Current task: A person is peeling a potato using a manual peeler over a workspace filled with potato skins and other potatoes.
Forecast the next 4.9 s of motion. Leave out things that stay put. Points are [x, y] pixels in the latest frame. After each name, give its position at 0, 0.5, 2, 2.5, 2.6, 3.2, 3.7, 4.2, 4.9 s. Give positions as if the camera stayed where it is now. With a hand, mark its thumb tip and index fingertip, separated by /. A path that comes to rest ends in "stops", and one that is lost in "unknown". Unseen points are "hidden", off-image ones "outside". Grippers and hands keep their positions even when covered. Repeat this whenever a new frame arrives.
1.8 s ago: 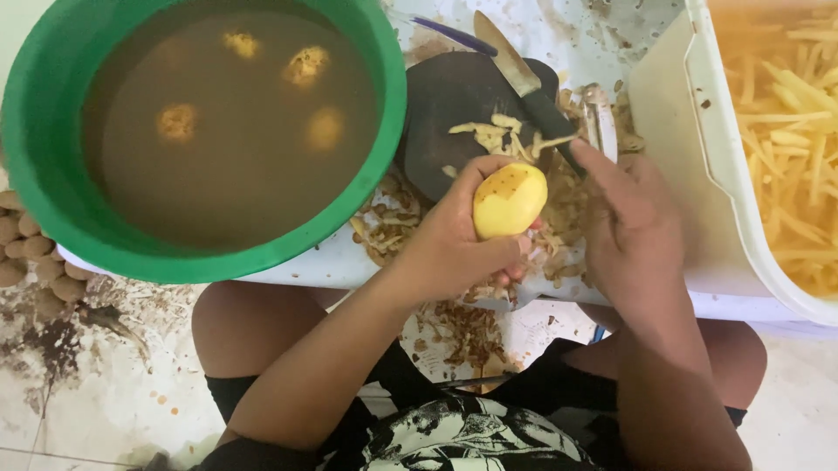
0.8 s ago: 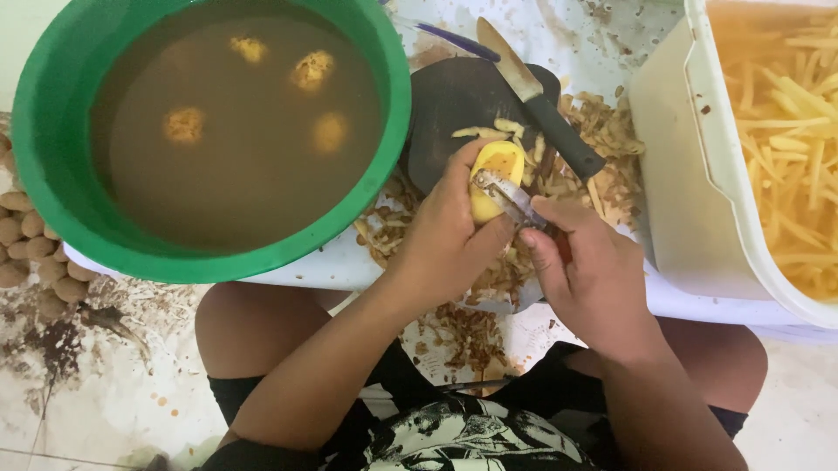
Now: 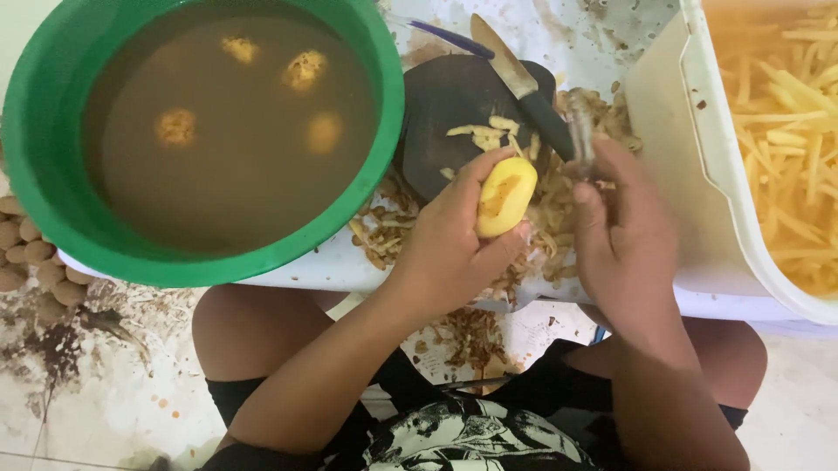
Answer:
peeled yellow potato: [505, 196] [485, 183] [493, 185] [500, 194] [500, 195] [506, 198] [500, 194] stops
metal peeler with orange handle: [584, 154] [505, 221] [529, 213] [542, 195] [541, 194] [592, 160] [585, 147] [571, 153] [535, 198]
left hand: [525, 225]/[512, 155] [502, 219]/[493, 137] [505, 218]/[489, 136] [506, 224]/[495, 146] [507, 222]/[494, 145] [510, 233]/[508, 154] [517, 222]/[500, 151] [513, 221]/[491, 156] [513, 217]/[493, 143]
right hand: [581, 187]/[589, 140] [527, 252]/[531, 238] [546, 246]/[554, 233] [551, 232]/[565, 209] [551, 229]/[565, 208] [594, 191]/[607, 134] [594, 195]/[569, 165] [580, 203]/[594, 156] [546, 236]/[552, 219]

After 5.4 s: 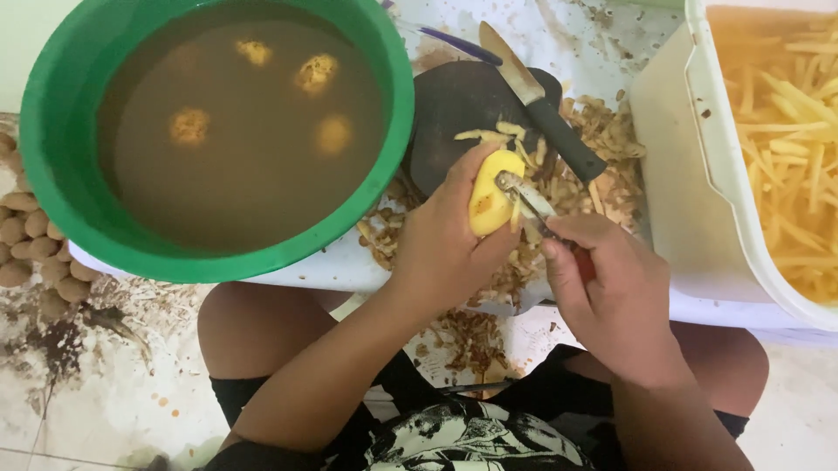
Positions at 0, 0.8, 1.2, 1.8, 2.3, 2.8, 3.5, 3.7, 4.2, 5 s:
peeled yellow potato: [495, 192] [509, 201] [514, 196] [501, 181] [473, 186] [493, 207] [480, 196] [470, 188] [497, 214] [503, 225]
metal peeler with orange handle: [540, 211] [607, 164] [613, 190] [557, 226] [490, 235] [515, 209] [542, 198] [497, 232] [559, 178] [546, 194]
left hand: [514, 217]/[498, 145] [522, 230]/[512, 155] [526, 225]/[507, 170] [483, 213]/[496, 130] [430, 161]/[482, 157] [456, 180]/[498, 171] [439, 175]/[483, 160] [434, 170]/[470, 146] [473, 205]/[501, 170] [476, 226]/[510, 184]
right hand: [552, 247]/[558, 227] [606, 220]/[580, 162] [589, 222]/[628, 169] [541, 256]/[569, 202] [514, 263]/[508, 244] [520, 244]/[524, 222] [544, 236]/[552, 207] [509, 269]/[507, 248] [560, 229]/[546, 187] [541, 228]/[533, 263]

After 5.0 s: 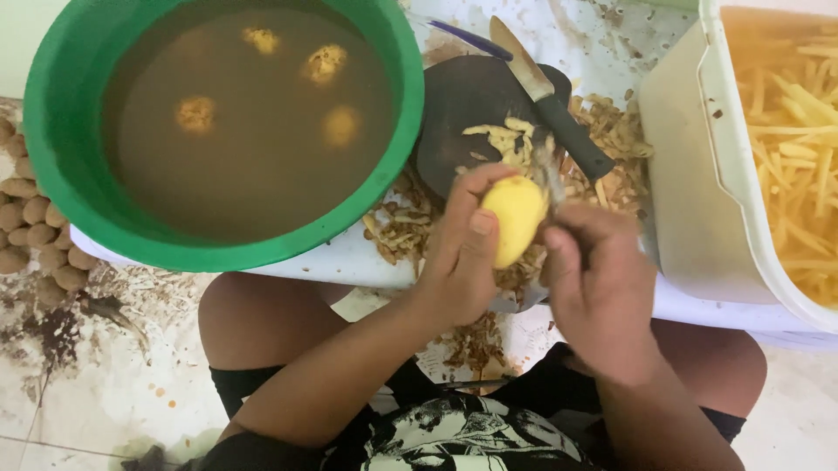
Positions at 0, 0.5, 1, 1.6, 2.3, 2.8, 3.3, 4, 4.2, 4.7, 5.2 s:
peeled yellow potato: [512, 220] [492, 206] [505, 218] [499, 218] [514, 212] [511, 208] [502, 202] [504, 212] [505, 210] [482, 190] [464, 200]
metal peeler with orange handle: [554, 190] [529, 217] [543, 212] [614, 162] [619, 212] [609, 237] [559, 226] [564, 184] [591, 171] [588, 185] [527, 216]
left hand: [486, 220]/[519, 179] [455, 174]/[507, 169] [483, 184]/[522, 182] [485, 193]/[516, 181] [539, 234]/[512, 162] [530, 226]/[514, 177] [524, 222]/[504, 170] [524, 229]/[490, 194] [532, 229]/[492, 195] [468, 167]/[484, 163] [445, 165]/[493, 174]
right hand: [548, 224]/[539, 259] [538, 255]/[549, 230] [544, 250]/[556, 199] [610, 196]/[636, 183] [596, 226]/[646, 188] [581, 255]/[656, 173] [558, 259]/[550, 243] [563, 224]/[591, 173] [590, 215]/[562, 188] [573, 226]/[609, 190] [533, 261]/[537, 224]

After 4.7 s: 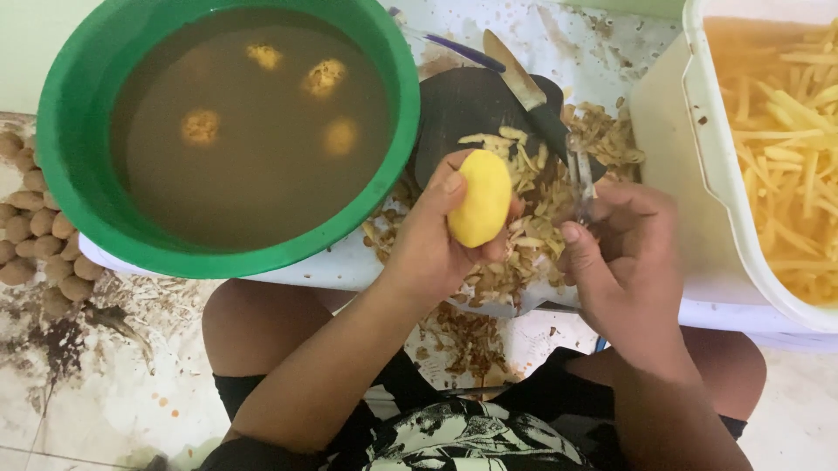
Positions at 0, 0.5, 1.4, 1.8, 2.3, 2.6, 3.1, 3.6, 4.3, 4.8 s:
peeled yellow potato: [479, 198] [462, 207] [495, 227] [492, 221] [479, 210] [477, 209] [501, 231] [476, 210] [476, 222] [497, 211]
metal peeler with orange handle: [583, 192] [524, 223] [528, 217] [545, 209] [519, 224] [505, 232] [583, 181] [559, 218] [555, 213] [596, 211]
left hand: [465, 176]/[482, 171] [443, 173]/[490, 182] [472, 198]/[504, 194] [470, 187]/[504, 190] [456, 177]/[494, 180] [454, 179]/[493, 178] [487, 200]/[527, 202] [455, 176]/[495, 181] [458, 185]/[505, 188] [503, 192]/[518, 168]
right hand: [569, 232]/[602, 197] [530, 266]/[534, 230] [533, 251]/[543, 237] [550, 246]/[547, 222] [535, 271]/[541, 232] [524, 272]/[520, 254] [575, 219]/[552, 196] [550, 259]/[517, 258] [558, 256]/[588, 223] [592, 253]/[623, 232]

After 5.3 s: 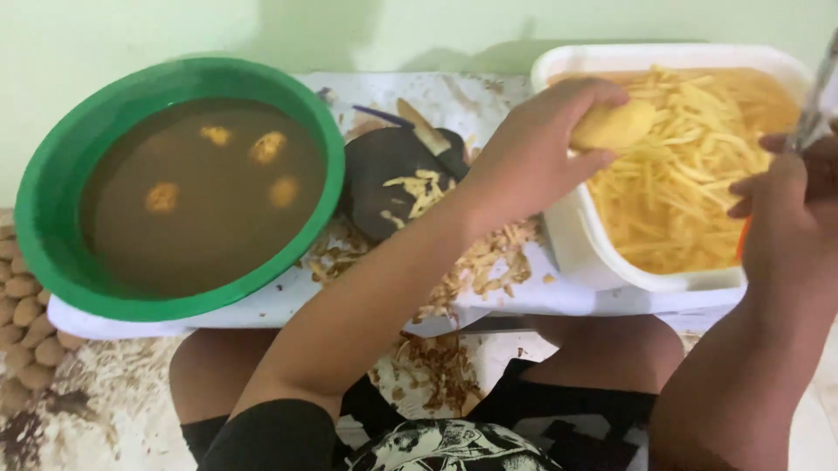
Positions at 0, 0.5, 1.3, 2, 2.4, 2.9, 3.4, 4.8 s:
peeled yellow potato: [611, 124] [589, 116] [632, 108] [627, 93] [636, 97] [625, 109] [621, 116] [600, 99]
metal peeler with orange handle: [805, 131] [764, 121] [807, 110] [801, 101] [792, 108] [786, 109] [775, 110] [811, 135]
left hand: [610, 157]/[626, 100] [566, 119]/[606, 106] [603, 109]/[662, 95] [608, 120]/[657, 88] [662, 72]/[663, 78] [617, 126]/[655, 108] [683, 91]/[647, 96] [403, 17]/[388, 31]
right hand: [785, 171]/[764, 149] [768, 162]/[781, 124] [807, 153]/[826, 113] [802, 147]/[822, 102] [794, 145]/[809, 105] [782, 142]/[794, 110] [774, 142]/[786, 109] [772, 167]/[819, 155]

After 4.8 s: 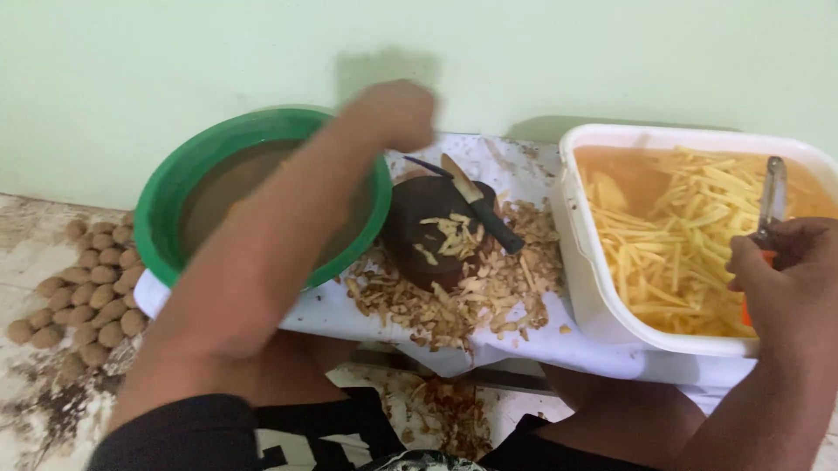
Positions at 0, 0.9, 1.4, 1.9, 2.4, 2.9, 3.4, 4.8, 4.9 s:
metal peeler with orange handle: [769, 213] [715, 201] [714, 203] [702, 182] [451, 254] [442, 249] [473, 215] [469, 250] [487, 231]
brown speckled potato: hidden [286, 154] [287, 163] [320, 160] [412, 224] [420, 230] [451, 262] [442, 261] [458, 271]
left hand: [418, 130]/[406, 139] [305, 175]/[305, 146] [293, 171]/[301, 141] [319, 145]/[318, 133] [380, 202]/[414, 197] [385, 211]/[415, 198] [424, 238]/[450, 227] [415, 237]/[440, 232] [435, 252]/[460, 244]
right hand: [743, 241]/[781, 230] [704, 226]/[720, 212] [702, 225]/[723, 219] [700, 225]/[699, 206] [463, 276]/[462, 262] [452, 267]/[455, 257] [484, 235]/[490, 226] [477, 279]/[478, 269] [487, 260]/[495, 255]

